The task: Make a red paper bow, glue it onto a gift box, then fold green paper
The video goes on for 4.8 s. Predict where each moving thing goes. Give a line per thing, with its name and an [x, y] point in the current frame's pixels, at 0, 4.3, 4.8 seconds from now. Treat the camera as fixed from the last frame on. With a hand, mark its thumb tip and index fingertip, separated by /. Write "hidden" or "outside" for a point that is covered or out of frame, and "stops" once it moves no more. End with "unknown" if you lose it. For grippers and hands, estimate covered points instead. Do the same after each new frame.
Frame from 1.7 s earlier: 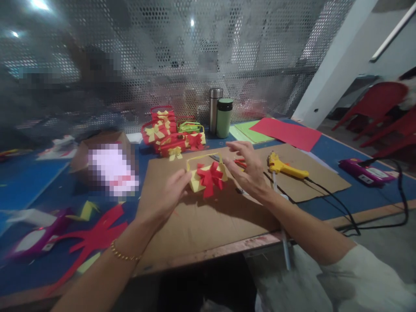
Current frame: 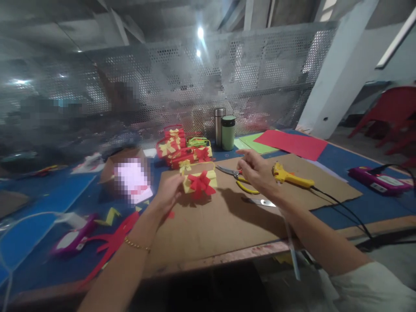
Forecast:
right hand: [237, 161]/[235, 155] [215, 188]/[218, 192] [215, 189]/[217, 191]

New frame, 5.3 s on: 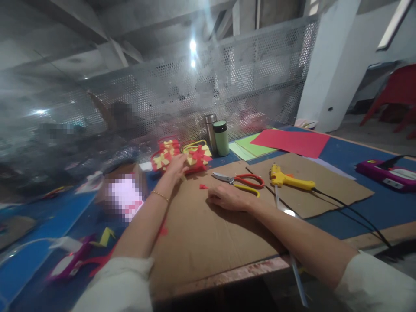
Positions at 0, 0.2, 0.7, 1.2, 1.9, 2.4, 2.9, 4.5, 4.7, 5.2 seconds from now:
yellow gift box with red bow: hidden [189, 147] [176, 140] [187, 139] [202, 161] [199, 164] stops

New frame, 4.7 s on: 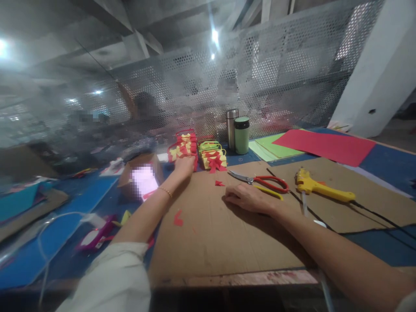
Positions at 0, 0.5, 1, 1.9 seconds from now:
left hand: [193, 167]/[193, 162] [208, 162]/[208, 163] [222, 168]/[226, 166] [244, 223]/[245, 226]
right hand: [227, 198]/[228, 201] [227, 197]/[229, 201] [227, 197]/[229, 201] [227, 183]/[233, 189]

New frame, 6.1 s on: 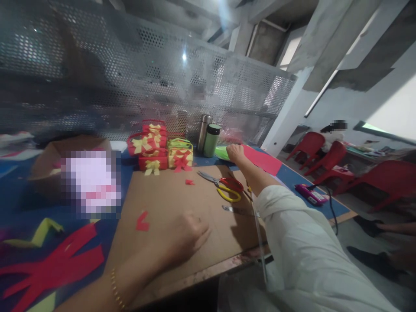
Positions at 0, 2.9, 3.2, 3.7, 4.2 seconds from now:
light green paper sheet: hidden [181, 210] [187, 214] [173, 213] [176, 227]
scissors with red and yellow handles: [223, 186] [223, 186] [223, 186] [223, 186] [219, 175]
left hand: [208, 230]/[199, 239] [154, 200]/[153, 196] [173, 230]/[175, 216] [168, 248]/[172, 231] [175, 264]/[176, 241]

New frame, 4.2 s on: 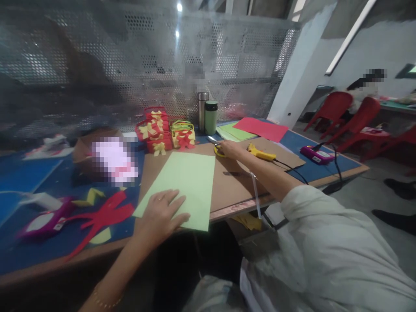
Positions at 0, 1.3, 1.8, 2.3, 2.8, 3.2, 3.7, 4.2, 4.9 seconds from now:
light green paper sheet: [182, 188] [179, 187] [175, 188] [181, 185] [181, 185] [186, 186] [194, 178] [211, 176] [210, 171]
flat metal blade: [234, 173] [205, 154] [213, 153] stops
left hand: [185, 213]/[184, 200] [172, 221]/[191, 204] [180, 211]/[192, 202] [183, 208]/[193, 200] [179, 207]/[192, 198] [181, 212]/[195, 202] [185, 208]/[189, 206] unknown
right hand: [218, 152]/[221, 151] [203, 150]/[207, 150] [247, 191]/[242, 190] [266, 155]/[265, 154] [271, 148]/[271, 143] [235, 188]/[234, 191] [225, 192]/[225, 199] [247, 193]/[236, 181] [222, 207]/[222, 191]

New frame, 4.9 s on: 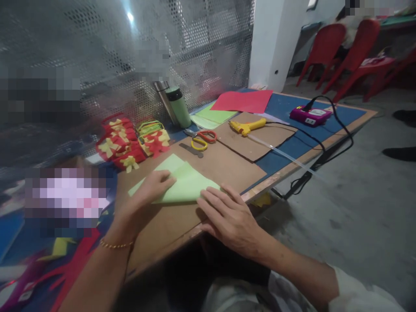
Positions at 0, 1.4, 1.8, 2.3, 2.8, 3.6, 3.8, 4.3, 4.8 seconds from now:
flat metal blade: [191, 150] [191, 150] [191, 150] [191, 150] [191, 150] [191, 150] [198, 154] [197, 155] [196, 163]
left hand: [176, 180]/[164, 185] [174, 176]/[167, 183] [174, 178]/[167, 184] [174, 179]/[169, 182] [173, 180]/[171, 179] [177, 180]/[178, 176] stops
right hand: [201, 225]/[197, 204] [202, 229]/[202, 204] [206, 226]/[201, 207] [206, 226]/[201, 208] [207, 227]/[202, 208] [195, 158]/[199, 165] [179, 151]/[181, 155] [171, 156]/[176, 159] [175, 171]/[186, 169]

